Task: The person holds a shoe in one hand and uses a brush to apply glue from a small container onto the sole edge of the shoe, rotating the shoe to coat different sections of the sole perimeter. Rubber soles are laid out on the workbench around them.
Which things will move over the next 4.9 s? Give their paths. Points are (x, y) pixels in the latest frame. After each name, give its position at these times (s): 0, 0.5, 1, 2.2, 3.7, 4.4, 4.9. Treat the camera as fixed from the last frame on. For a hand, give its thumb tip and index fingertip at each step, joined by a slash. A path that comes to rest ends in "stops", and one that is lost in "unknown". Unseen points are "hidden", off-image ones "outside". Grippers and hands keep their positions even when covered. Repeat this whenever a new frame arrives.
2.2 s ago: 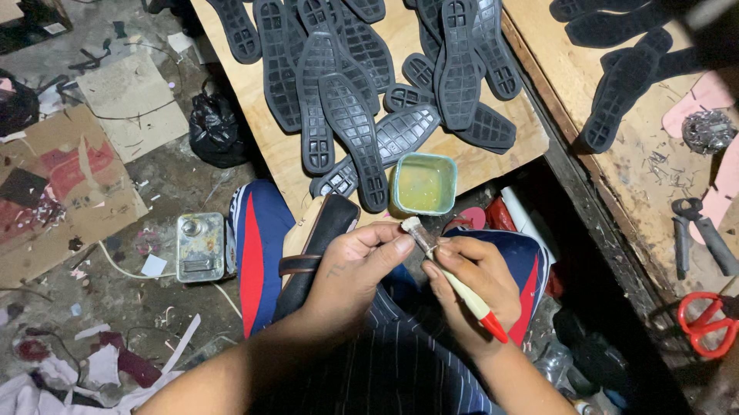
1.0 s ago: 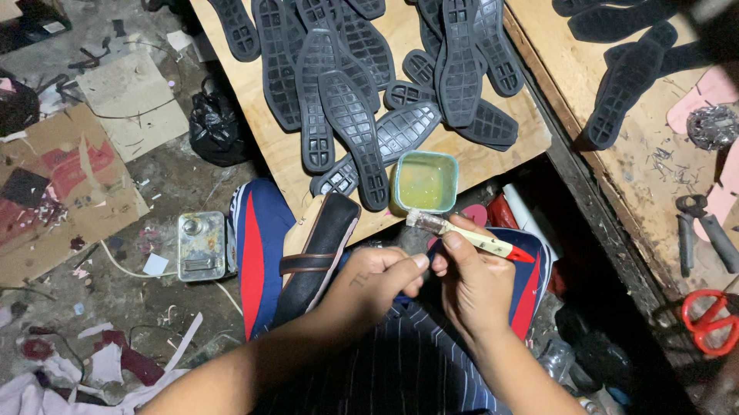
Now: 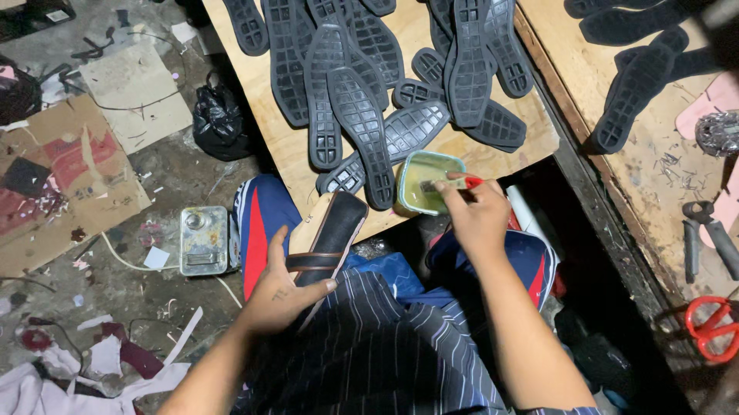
black shoe with brown strap on wooden last: (318, 256) (295, 245) (367, 266) (366, 255) (359, 251) stops
cream glue brush with red tip: (451, 184) (501, 207) (536, 229) (519, 253) (469, 273) (472, 266) (460, 277)
left hand: (329, 286)/(282, 230) (247, 257)/(316, 231) (330, 261)/(375, 211) (340, 290)/(352, 195) (331, 265)/(345, 196) (337, 270)/(345, 192) (335, 264)/(341, 189)
right hand: (442, 185)/(451, 177) (491, 206)/(488, 205) (538, 236)/(539, 216) (498, 250)/(517, 233) (443, 275)/(458, 257) (449, 265)/(464, 248) (437, 275)/(448, 258)

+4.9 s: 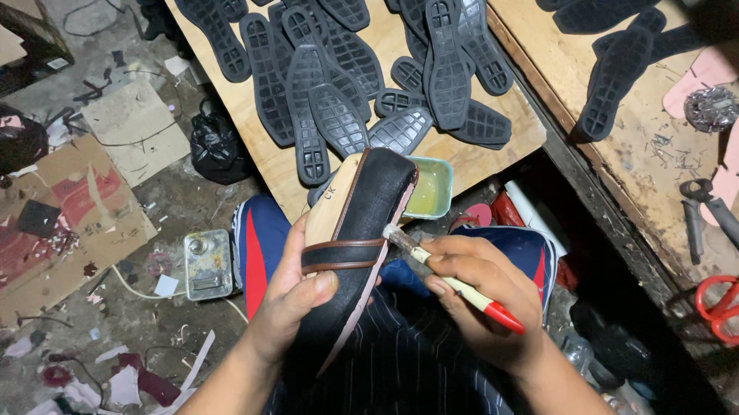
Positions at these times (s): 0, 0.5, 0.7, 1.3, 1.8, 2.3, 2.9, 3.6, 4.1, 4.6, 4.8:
black shoe with brown strap on wooden last: (351, 257) (353, 255) (351, 255) (351, 264) (354, 243) (356, 243) (358, 242) (355, 233) (357, 228) stops
cream glue brush with red tip: (453, 279) (461, 276) (457, 279) (491, 246) (472, 280) (466, 279) (467, 279) (458, 287) (465, 282) (474, 279) (469, 283)
left hand: (326, 278)/(330, 203) (332, 278)/(332, 202) (331, 280)/(331, 204) (316, 276)/(345, 208) (329, 267)/(335, 191) (337, 267)/(334, 193) (336, 259)/(342, 199) (343, 255)/(332, 188) (353, 250)/(330, 178) (354, 258)/(324, 180) (354, 257)/(325, 179)
right hand: (430, 280)/(439, 261) (438, 277)/(449, 260) (433, 283)/(443, 264) (472, 254)/(474, 235) (449, 274)/(458, 259) (443, 276)/(451, 259) (440, 275)/(453, 258) (430, 286)/(437, 270) (438, 274)/(446, 258) (448, 272)/(458, 257) (442, 272)/(453, 259)

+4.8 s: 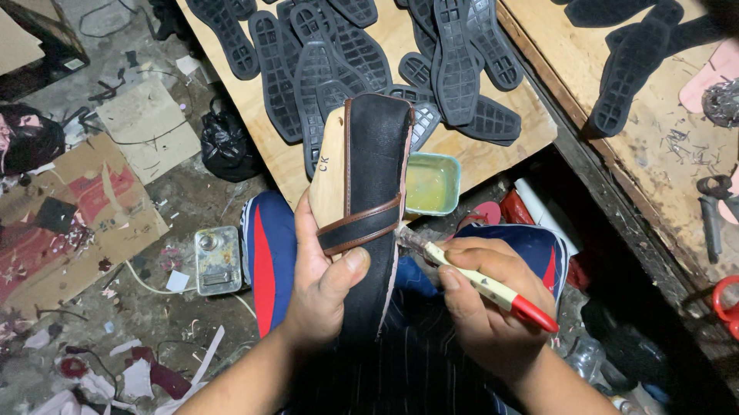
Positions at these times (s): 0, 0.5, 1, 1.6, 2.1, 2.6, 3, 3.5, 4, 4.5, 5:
black shoe with brown strap on wooden last: (364, 219) (356, 207) (370, 212) (366, 204) (362, 198) (368, 200) (369, 196) (359, 193) (339, 202) (326, 200) (371, 193)
cream glue brush with red tip: (476, 279) (482, 288) (479, 268) (473, 284) (488, 280) (484, 273) (472, 287) (460, 303) (473, 187) (487, 184) (497, 230)
left hand: (360, 253)/(332, 175) (333, 226)/(343, 168) (350, 239)/(355, 158) (359, 233)/(344, 155) (360, 230)/(345, 158) (351, 229)/(353, 160) (357, 226)/(350, 153) (354, 216)/(342, 154) (314, 205)/(340, 168) (283, 206)/(329, 175) (337, 225)/(324, 146)
right hand: (449, 268)/(460, 255) (456, 281)/(462, 265) (445, 263)/(460, 245) (438, 274)/(454, 258) (449, 270)/(468, 253) (449, 266)/(468, 250) (437, 279)/(455, 261) (421, 297)/(443, 276) (461, 191)/(467, 182) (477, 189)/(483, 181) (495, 241)/(503, 218)

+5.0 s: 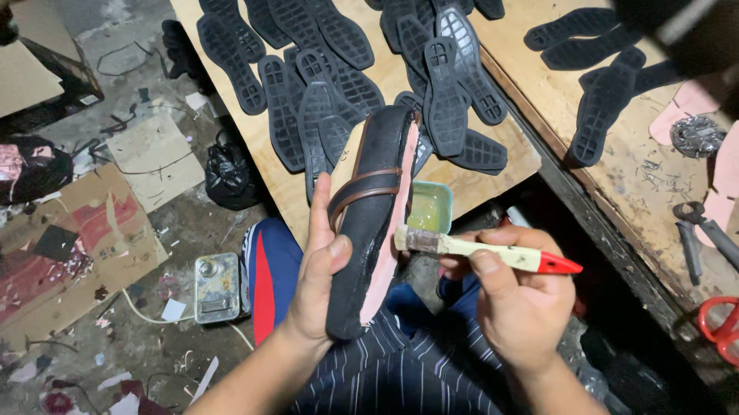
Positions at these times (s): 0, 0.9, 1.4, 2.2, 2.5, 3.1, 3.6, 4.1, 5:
black shoe with brown strap on wooden last: (369, 217) (369, 212) (369, 215) (359, 214) (357, 215) (373, 221) (368, 216) (360, 215) (384, 256)
cream glue brush with red tip: (487, 251) (476, 275) (477, 265) (458, 292) (452, 328) (474, 286) (462, 310) (453, 350) (524, 205)
left hand: (337, 246)/(326, 175) (354, 242)/(319, 166) (356, 241)/(320, 169) (351, 225)/(312, 175) (348, 223)/(310, 179) (363, 223)/(338, 173) (361, 218)/(327, 174) (353, 218)/(320, 178) (391, 310)/(396, 267)
right hand: (486, 261)/(492, 240) (461, 282)/(471, 263) (464, 272)/(473, 253) (441, 299)/(452, 278) (434, 332)/(446, 314) (454, 292)/(469, 272) (442, 312)/(459, 291) (435, 362)/(445, 344) (534, 220)/(528, 189)

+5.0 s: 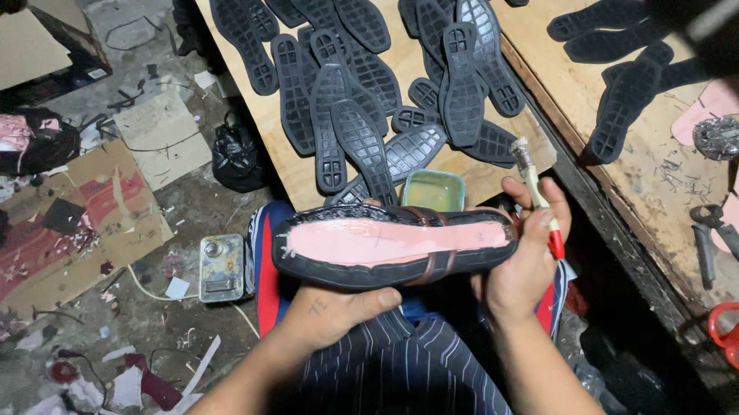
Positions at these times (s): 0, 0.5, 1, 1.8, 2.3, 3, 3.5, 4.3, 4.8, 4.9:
black shoe with brown strap on wooden last: (393, 244) (303, 240) (298, 229) (376, 200) (368, 207) (380, 215) stops
cream glue brush with red tip: (538, 199) (459, 203) (486, 208) (502, 295) (501, 265) (496, 276) (491, 290) (489, 309) (494, 292) (493, 292)
left hand: (397, 299)/(403, 257) (337, 289)/(342, 249) (340, 260)/(285, 185) (398, 209)/(373, 185) (396, 224)/(392, 176) (402, 239)/(376, 201) (406, 253)/(384, 212) (403, 243)/(384, 202) stops
right hand: (548, 216)/(543, 184) (452, 207)/(459, 195) (487, 215)/(485, 206) (477, 299)/(492, 282) (494, 269)/(499, 252) (477, 283)/(488, 267) (469, 293)/(485, 275) (464, 311)/(483, 290) (469, 294)/(486, 274) (468, 293)/(486, 274)

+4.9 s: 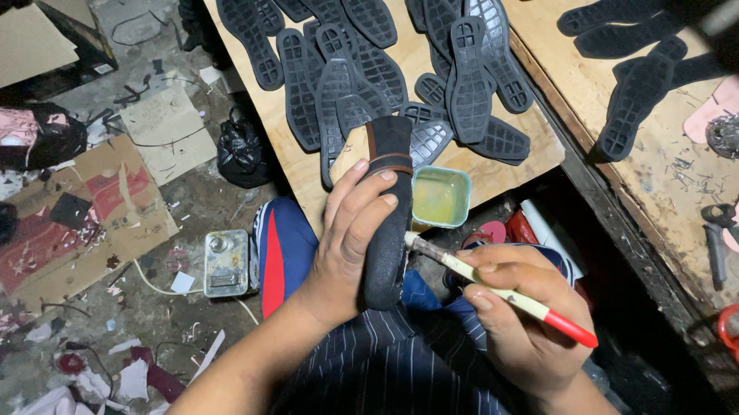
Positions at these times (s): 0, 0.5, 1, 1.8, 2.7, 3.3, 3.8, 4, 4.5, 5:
black shoe with brown strap on wooden last: (388, 210) (380, 205) (379, 205) (385, 219) (399, 239) (399, 241) (397, 242) (397, 242) (401, 249) (392, 231)
cream glue brush with red tip: (499, 290) (492, 307) (481, 316) (488, 309) (508, 308) (496, 320) (494, 315) (496, 325) (516, 318) (507, 321)
left hand: (403, 241)/(391, 199) (404, 233)/(384, 185) (396, 229)/(379, 177) (406, 256)/(383, 180) (422, 276)/(402, 194) (430, 278)/(404, 202) (428, 282)/(402, 208) (431, 276)/(407, 211) (416, 289)/(408, 202) (402, 272)/(392, 186)
right hand: (473, 291)/(492, 272) (462, 308)/(482, 287) (451, 319)/(473, 296) (458, 311)/(482, 288) (475, 308)/(500, 292) (466, 319)/(484, 302) (463, 312)/(487, 294) (463, 320)/(486, 306) (478, 316)/(506, 300) (472, 315)/(499, 299)

